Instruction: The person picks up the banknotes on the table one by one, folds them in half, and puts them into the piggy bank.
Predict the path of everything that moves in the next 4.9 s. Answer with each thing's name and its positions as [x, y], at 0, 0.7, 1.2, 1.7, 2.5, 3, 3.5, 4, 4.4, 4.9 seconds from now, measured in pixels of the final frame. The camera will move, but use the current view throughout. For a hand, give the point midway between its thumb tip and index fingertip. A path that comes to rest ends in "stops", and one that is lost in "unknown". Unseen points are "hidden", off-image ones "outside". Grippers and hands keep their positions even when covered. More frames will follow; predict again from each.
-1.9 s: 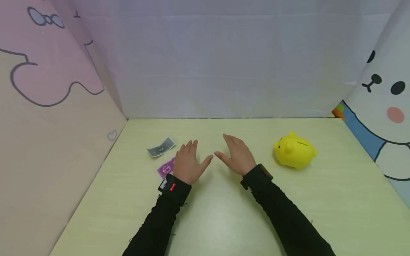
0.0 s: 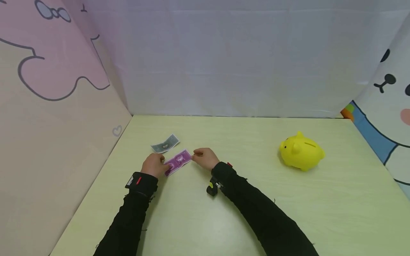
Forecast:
purple banknote: [177, 162] [178, 162] [179, 163] [181, 162] [196, 160] [209, 157] [222, 154] [231, 150] stops
left hand: [167, 164] [167, 165] [168, 164] [170, 160] [184, 158] [198, 154] [208, 150] [214, 150] [215, 148] [216, 145]
right hand: [192, 155] [192, 155] [193, 155] [194, 155] [208, 155] [222, 154] [235, 153] [244, 151] stops

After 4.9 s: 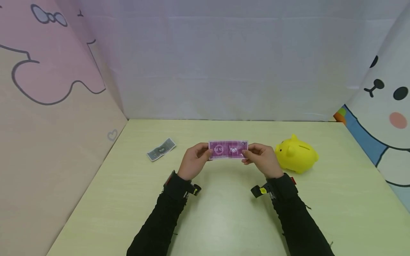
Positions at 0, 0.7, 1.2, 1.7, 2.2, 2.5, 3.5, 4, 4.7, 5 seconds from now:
left hand: [212, 149] [207, 145] [211, 146] [215, 149] [221, 152] stops
right hand: [242, 152] [241, 152] [238, 153] [236, 154] [234, 155] [234, 155] [235, 151] [228, 159] stops

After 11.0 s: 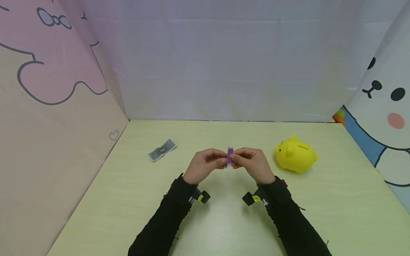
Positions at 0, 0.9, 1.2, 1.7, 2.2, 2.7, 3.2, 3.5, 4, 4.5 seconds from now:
right hand: [229, 156] [227, 157] [227, 157] [227, 155] [227, 156] [226, 158] [245, 144] [268, 131] [295, 134] [294, 147]

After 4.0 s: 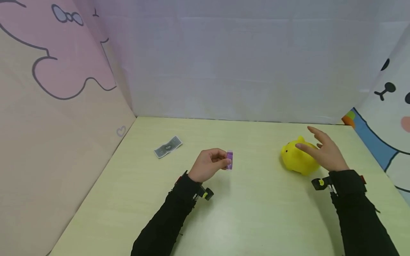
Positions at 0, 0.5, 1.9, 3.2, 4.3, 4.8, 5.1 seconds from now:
yellow piggy bank: [302, 157] [301, 157] [270, 160] [233, 168] stops
right hand: [302, 135] [301, 149] [270, 156] [229, 165] stops

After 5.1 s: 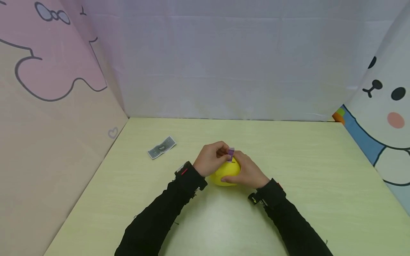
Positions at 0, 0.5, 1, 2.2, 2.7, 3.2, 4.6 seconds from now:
left hand: [230, 155] [230, 158] [232, 160] [230, 161] [228, 163] stops

